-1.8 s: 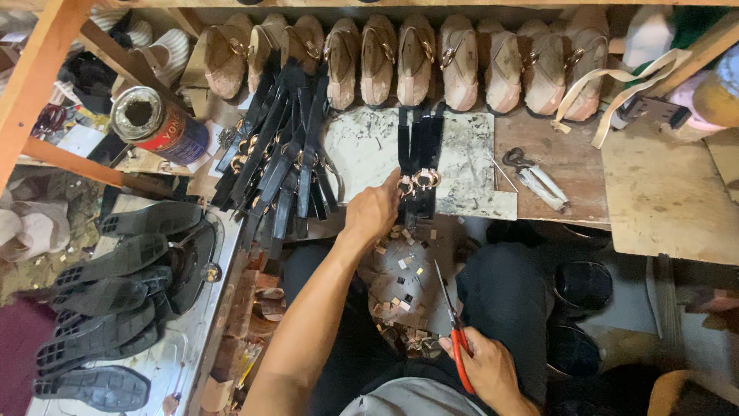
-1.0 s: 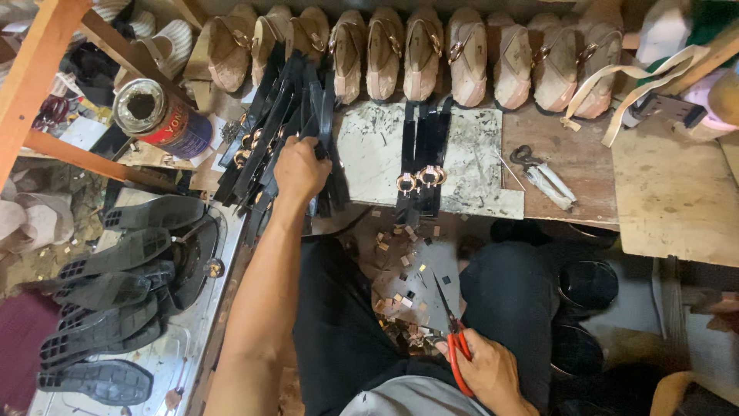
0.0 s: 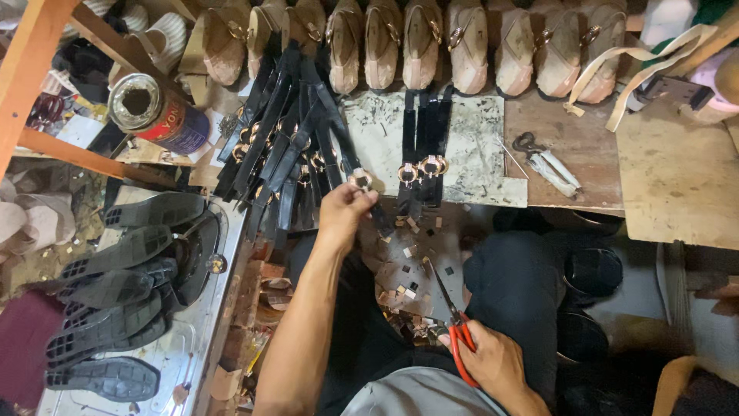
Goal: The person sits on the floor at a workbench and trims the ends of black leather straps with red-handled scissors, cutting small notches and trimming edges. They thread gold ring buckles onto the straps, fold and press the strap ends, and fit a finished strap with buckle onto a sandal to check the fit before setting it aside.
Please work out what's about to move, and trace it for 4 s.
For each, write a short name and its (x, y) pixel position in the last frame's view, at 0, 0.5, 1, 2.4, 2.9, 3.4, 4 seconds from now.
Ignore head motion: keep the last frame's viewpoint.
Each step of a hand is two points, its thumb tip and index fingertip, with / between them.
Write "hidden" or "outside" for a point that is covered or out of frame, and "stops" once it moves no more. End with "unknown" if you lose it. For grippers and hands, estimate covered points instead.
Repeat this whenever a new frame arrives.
red-handled scissors: (456, 322) (454, 314) (451, 315) (489, 330) (475, 320) (468, 327) (453, 312)
black strap with gold ring buckle: (367, 205) (373, 253) (386, 265) (445, 144) (453, 138) stops
black strap with gold ring buckle: (360, 179) (360, 179) (360, 179) (360, 179) (353, 158) (372, 182) (408, 253)
left hand: (379, 189)/(373, 190) (399, 244)/(385, 244) (412, 256)/(398, 255) (451, 176)/(451, 169) (368, 172)/(338, 158) (367, 184)/(365, 171) (412, 250)/(413, 244)
right hand: (444, 339)/(467, 343) (447, 322)/(438, 311) (442, 322)/(436, 311) (480, 333)/(470, 336) (464, 326)/(471, 343) (455, 334)/(454, 332) (441, 319)/(437, 311)

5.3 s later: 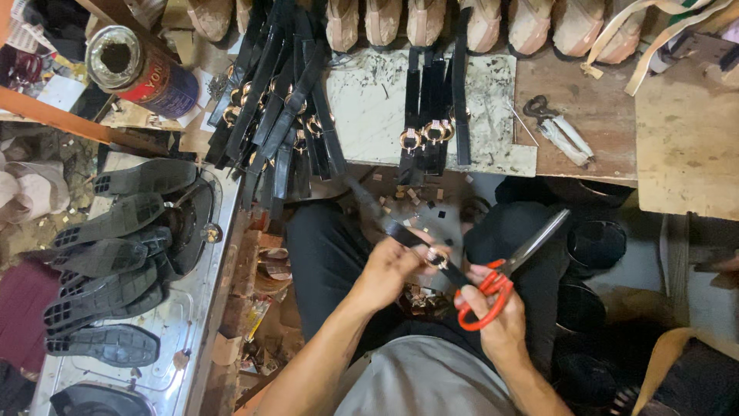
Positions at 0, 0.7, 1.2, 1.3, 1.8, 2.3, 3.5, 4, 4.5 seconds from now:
red-handled scissors: (501, 274) (488, 289) (475, 293) (474, 294) (472, 294) (485, 286) (485, 270) (479, 276) (463, 278)
black strap with gold ring buckle: (435, 258) (432, 274) (424, 267) (420, 268) (419, 279) (379, 285) (382, 266) (402, 260) (418, 271)
left hand: (421, 245)/(428, 239) (371, 209)/(396, 203) (414, 247)/(426, 234) (411, 248)/(424, 235) (419, 257)/(432, 251) (391, 263)/(400, 255) (369, 244)/(372, 240) (390, 247)/(385, 242) (403, 257)/(402, 247)
right hand: (470, 292)/(475, 272) (455, 306)/(466, 288) (446, 311)/(453, 292) (446, 311)/(452, 292) (446, 308)/(451, 293) (459, 302)/(464, 287) (466, 283)/(479, 268) (457, 295)/(460, 274) (434, 304)/(440, 281)

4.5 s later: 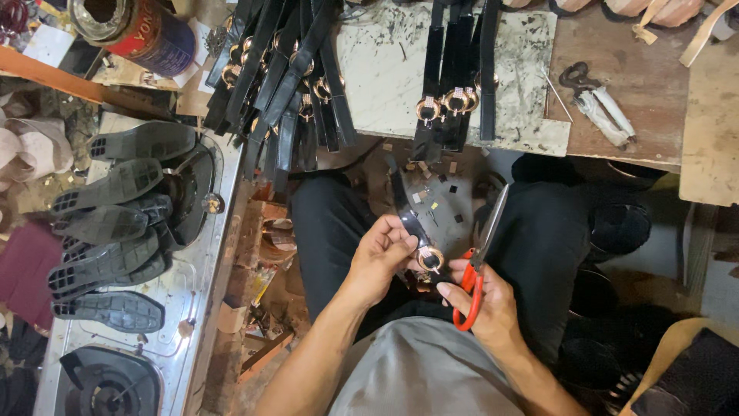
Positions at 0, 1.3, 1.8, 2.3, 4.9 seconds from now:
red-handled scissors: (476, 265) (473, 274) (477, 274) (491, 263) (658, 121)
black strap with gold ring buckle: (430, 258) (414, 256) (418, 263) (398, 250) hidden
left hand: (414, 241)/(413, 230) (400, 240)/(405, 230) (404, 239)/(410, 230) (387, 225)/(394, 229) unknown
right hand: (444, 290)/(451, 266) (445, 297)/(451, 272) (448, 301)/(453, 274) (470, 280)/(475, 258) unknown

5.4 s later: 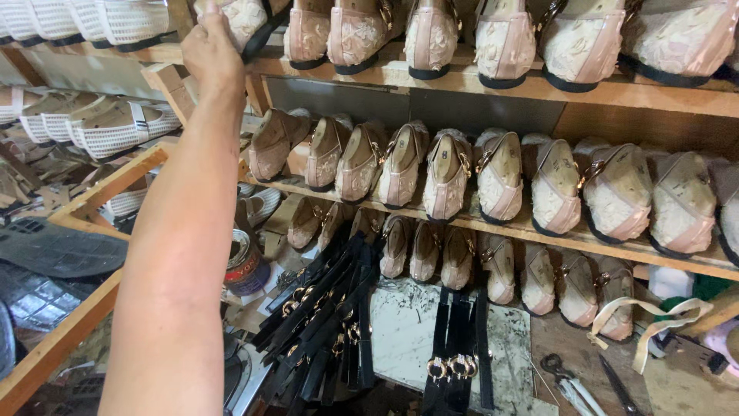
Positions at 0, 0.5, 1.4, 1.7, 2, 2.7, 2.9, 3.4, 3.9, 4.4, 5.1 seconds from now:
beige flat shoe with black sole: (245, 21) (249, 236) outside outside outside outside outside outside outside outside outside
left hand: outside/(229, 15) (234, 330)/(267, 259) outside outside outside outside outside outside outside outside outside

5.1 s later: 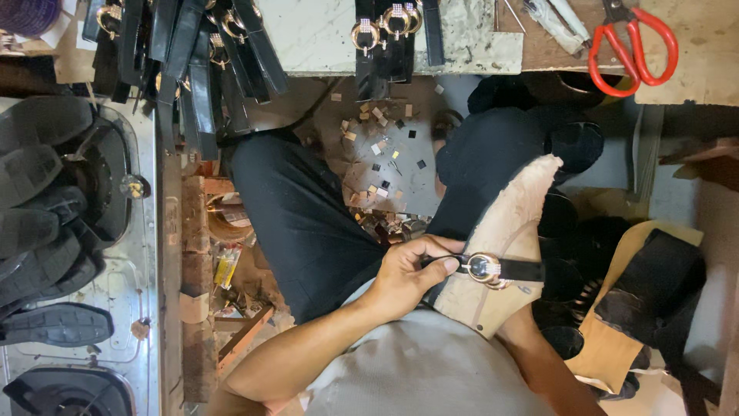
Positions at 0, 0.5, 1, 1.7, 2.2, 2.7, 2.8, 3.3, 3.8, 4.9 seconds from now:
black strap with gold ring buckle: (482, 267) (476, 272) (470, 276) (503, 318) (501, 337) (486, 302) (483, 295) (467, 281) (416, 245) hidden
beige flat shoe with black sole: (499, 246) (501, 249) (496, 251) (538, 275) (546, 284) (513, 266) (511, 264) (500, 255) (475, 223) outside
left hand: (452, 263)/(453, 265) (448, 266)/(445, 270) (444, 269)/(443, 272) (471, 309)/(461, 302) (468, 323)/(458, 306) (455, 291)/(446, 280) (453, 285)/(445, 275) (444, 272)/(434, 264) (386, 240)/(374, 240) (337, 152)/(329, 159)
right hand: (478, 266)/(476, 247) (475, 272)/(480, 252) (468, 278)/(475, 261) (467, 284)/(472, 264) (471, 280)/(475, 260) (472, 278)/(477, 256) (472, 278)/(477, 256) (480, 297)/(480, 270) (462, 294)/(484, 232) (660, 42)/outside

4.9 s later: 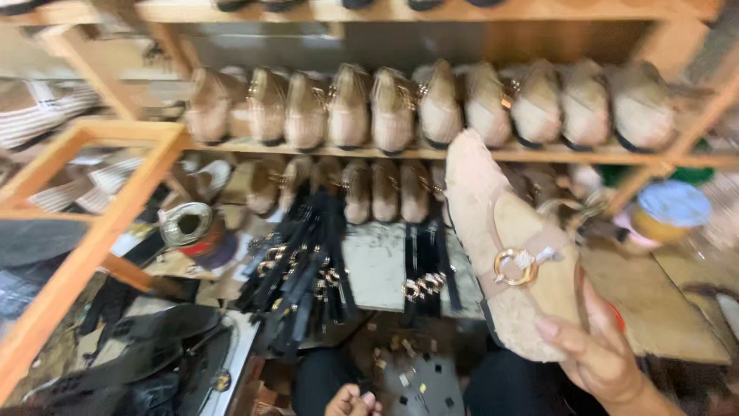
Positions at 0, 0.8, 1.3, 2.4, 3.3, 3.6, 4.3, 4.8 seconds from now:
red-handled scissors: (617, 318) (617, 318) (617, 318) (617, 318) (534, 369) outside outside outside
black strap with gold ring buckle: hidden hidden (331, 399) outside outside stops
black strap with gold ring buckle: hidden hidden hidden hidden hidden hidden (302, 281) (341, 320)

